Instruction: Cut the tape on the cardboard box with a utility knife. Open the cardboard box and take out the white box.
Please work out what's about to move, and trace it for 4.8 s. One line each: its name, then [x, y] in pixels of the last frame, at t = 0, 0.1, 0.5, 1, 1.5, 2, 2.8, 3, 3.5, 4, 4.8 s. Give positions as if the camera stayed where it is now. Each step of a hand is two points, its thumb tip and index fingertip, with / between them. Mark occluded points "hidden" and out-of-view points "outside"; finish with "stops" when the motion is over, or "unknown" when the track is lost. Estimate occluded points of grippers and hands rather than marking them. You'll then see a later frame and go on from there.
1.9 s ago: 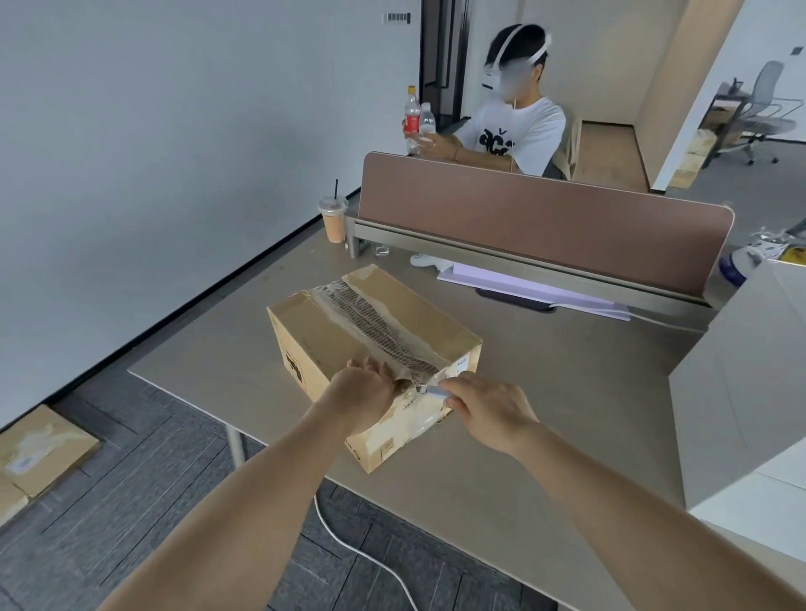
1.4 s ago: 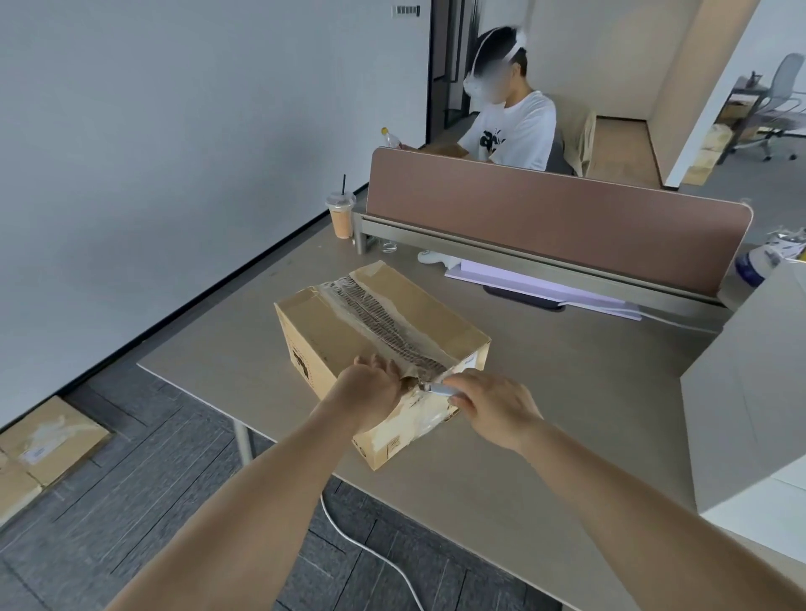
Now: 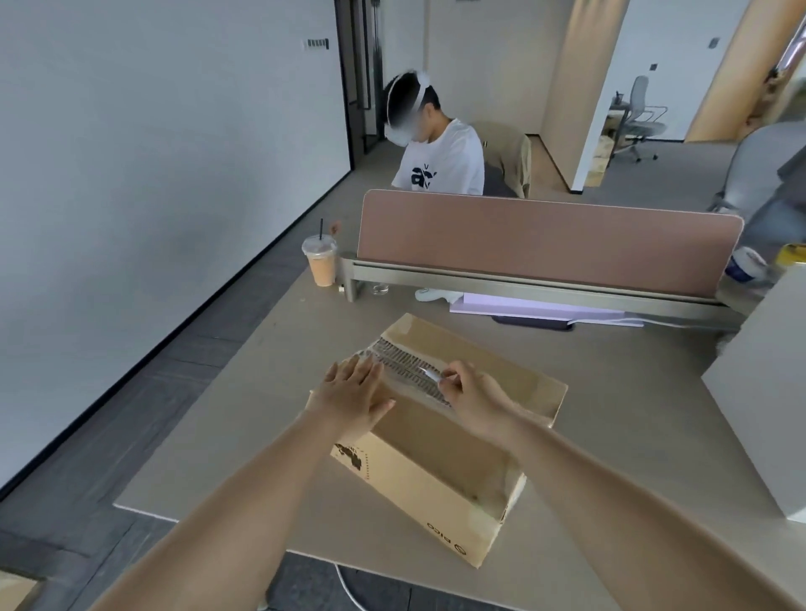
brown cardboard box: [438, 435] [443, 436] [455, 440] [456, 441] [447, 435] [433, 422] [420, 414] [420, 412] [409, 416] stops
silver utility knife: [436, 377] [409, 366] [365, 351] [363, 353] [412, 373] [484, 413] [599, 471] [618, 483] outside outside outside
left hand: [392, 396]/[380, 357] [389, 397]/[381, 362] [388, 392]/[382, 358] [387, 393]/[381, 358] [399, 401]/[399, 372] [449, 426]/[431, 384] [524, 458]/[497, 413] [524, 455]/[497, 410] [667, 522]/[656, 468] outside/[798, 562] [725, 506]/[700, 461]
right hand: [443, 377]/[443, 377] [421, 369]/[423, 368] [393, 354]/[388, 353] [384, 365]/[382, 355] [433, 384]/[422, 371] [496, 414]/[467, 389] [577, 448]/[541, 432] [599, 454]/[566, 438] outside outside outside/[800, 525]

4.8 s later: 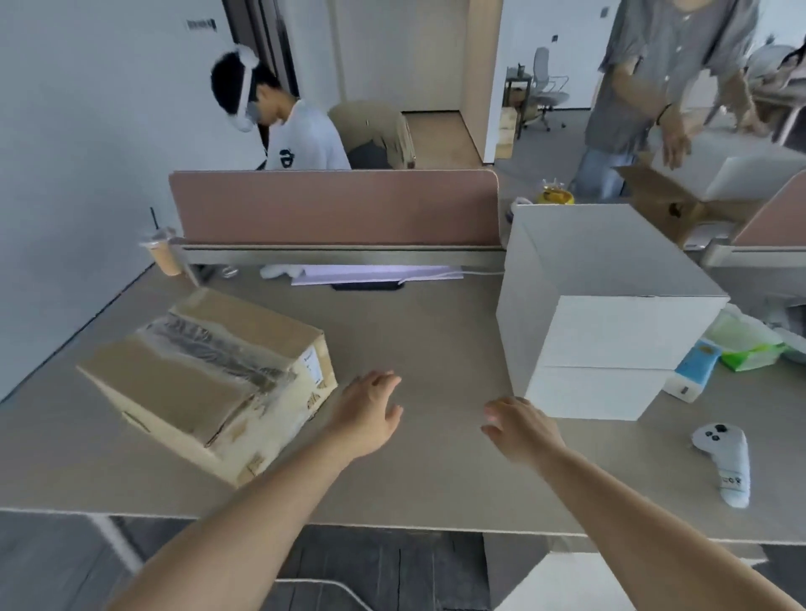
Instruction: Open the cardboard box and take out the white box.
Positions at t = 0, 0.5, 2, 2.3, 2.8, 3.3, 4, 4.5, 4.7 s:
brown cardboard box: [214, 382] [240, 383] [229, 384] [227, 382] [226, 381] [224, 383] [226, 382] [219, 385] [219, 386]
silver utility knife: [546, 499] [517, 500] stops
left hand: [401, 404]/[399, 374] [243, 401]/[212, 364] [119, 420]/[137, 394] [103, 435]/[123, 405] [89, 439]/[99, 430] [75, 442]/[82, 449] [54, 447]/[62, 460] [27, 487]/[13, 438] [41, 498]/[30, 466]
right hand: [486, 422]/[485, 412] [264, 372]/[263, 352] [226, 393]/[232, 364] [226, 395]/[230, 365] [224, 399]/[225, 369] [215, 407]/[228, 363] [192, 388]/[181, 396] [195, 412]/[209, 372] [212, 411]/[241, 368]

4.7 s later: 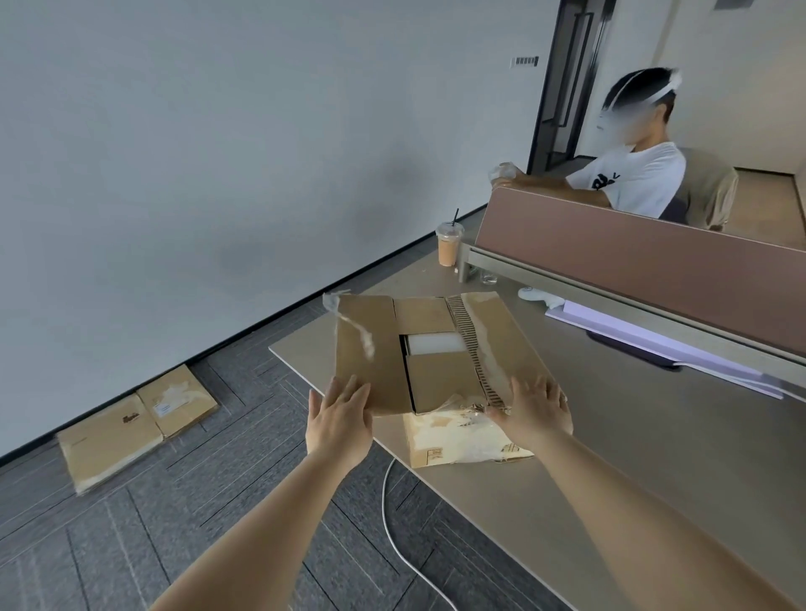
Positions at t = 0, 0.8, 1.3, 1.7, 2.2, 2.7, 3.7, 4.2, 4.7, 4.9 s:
brown cardboard box: [460, 375] [458, 376] [458, 373] [478, 374] [496, 380] [491, 388] [508, 380] [525, 400] [512, 390] [503, 382]
left hand: [368, 402]/[365, 375] [425, 413]/[427, 386] [414, 402]/[418, 393] [450, 414]/[448, 404] [536, 448]/[545, 406] [452, 384]/[459, 341] [476, 403]/[476, 373] [525, 433]/[518, 434] [462, 356]/[462, 324] [448, 336]/[442, 321]
right hand: [485, 404]/[514, 378] [501, 393]/[505, 383] [506, 376]/[502, 351] [595, 384]/[589, 360] [566, 407]/[574, 396] [514, 420]/[546, 385] [509, 395]/[551, 411] [543, 425]/[581, 412] [552, 406]/[569, 405] [576, 373]/[565, 392]

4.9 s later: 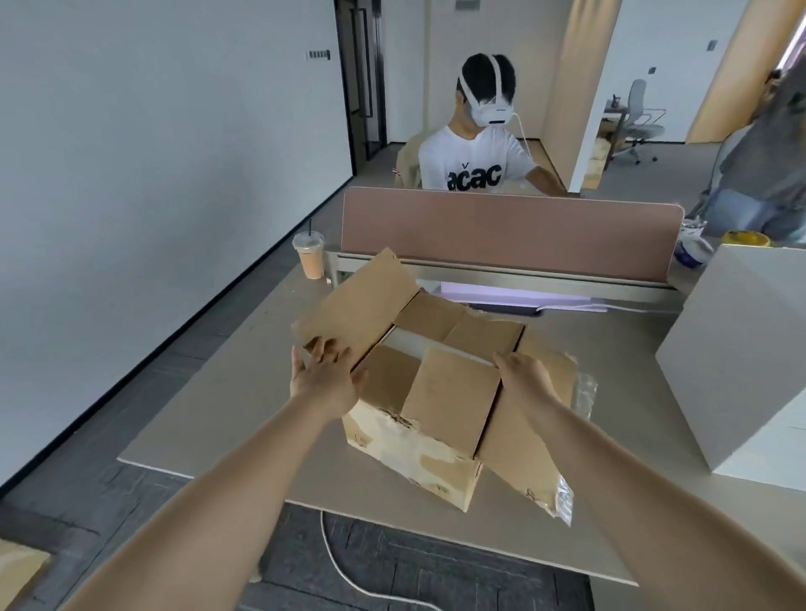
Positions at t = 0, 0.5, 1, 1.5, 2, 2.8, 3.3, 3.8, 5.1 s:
brown cardboard box: [435, 391] [437, 399] [445, 398] [462, 402] [458, 399] [447, 399] [428, 396] [423, 392] [430, 392]
left hand: [363, 364]/[348, 348] [401, 387]/[389, 360] [427, 412]/[420, 389] [398, 410]/[404, 367] [368, 419]/[373, 376] [366, 381]/[343, 359] [318, 352]/[304, 357] [328, 330]/[338, 348] [403, 407]/[344, 370]
right hand: [496, 357]/[492, 378] [446, 459]/[450, 452] [452, 459]/[459, 449] [454, 451]/[447, 435] [409, 453]/[410, 417] [400, 401]/[410, 380] [401, 398]/[411, 376] [403, 376]/[392, 382] [433, 424]/[450, 387]

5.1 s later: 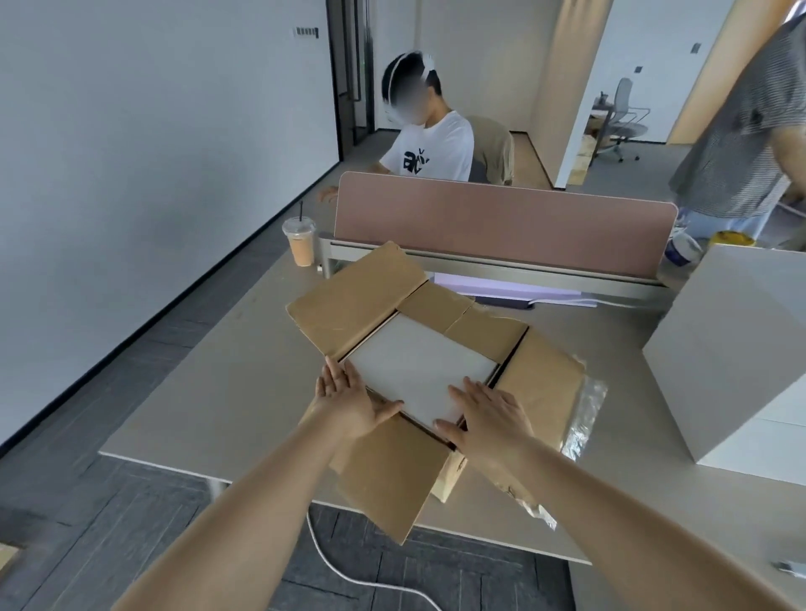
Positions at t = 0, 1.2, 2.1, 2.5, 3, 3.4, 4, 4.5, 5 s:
brown cardboard box: [431, 384] [436, 367] [435, 356] [419, 345] [415, 346] stops
white box: [418, 370] [418, 370] [418, 370] [418, 370] [418, 370] [418, 370] [416, 319] [417, 315] [409, 308]
left hand: [403, 399]/[342, 360] [406, 377]/[366, 354] [383, 362]/[357, 332] [373, 346]/[354, 318] [374, 346]/[353, 317] [375, 348]/[342, 324] [373, 335]/[334, 341] [372, 321]/[337, 328] [351, 286]/[336, 302]
right hand: [435, 417]/[450, 380] [515, 331]/[505, 308] [485, 340]/[487, 339] [477, 333]/[490, 312] [486, 336]/[500, 316] [484, 338]/[492, 334] [483, 339]/[510, 346] [479, 332]/[503, 341] [485, 305]/[492, 328]

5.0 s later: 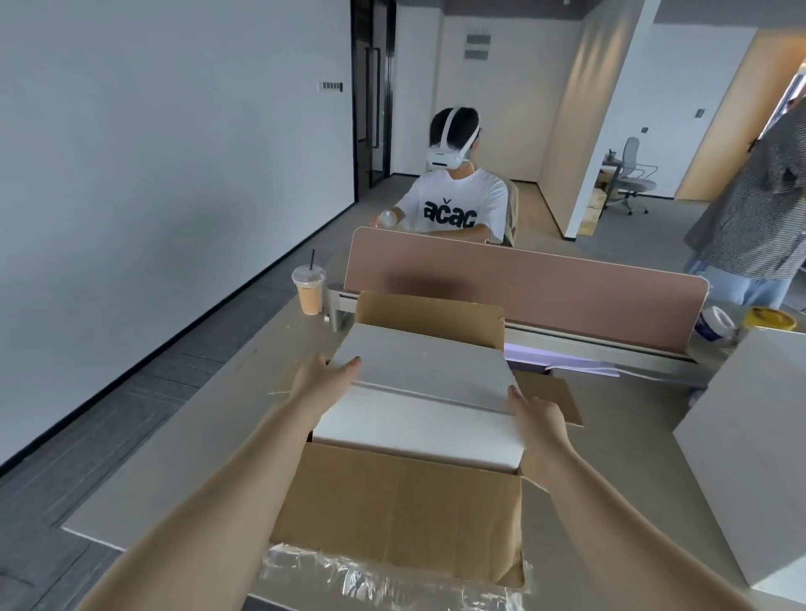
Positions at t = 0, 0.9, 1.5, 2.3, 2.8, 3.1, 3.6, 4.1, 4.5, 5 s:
white box: [422, 397] [768, 408] outside outside outside outside outside outside outside outside
left hand: [358, 359]/[340, 376] [685, 315]/[643, 317] outside outside outside outside outside outside outside outside
right hand: [505, 389]/[513, 417] outside outside outside outside outside outside outside outside outside

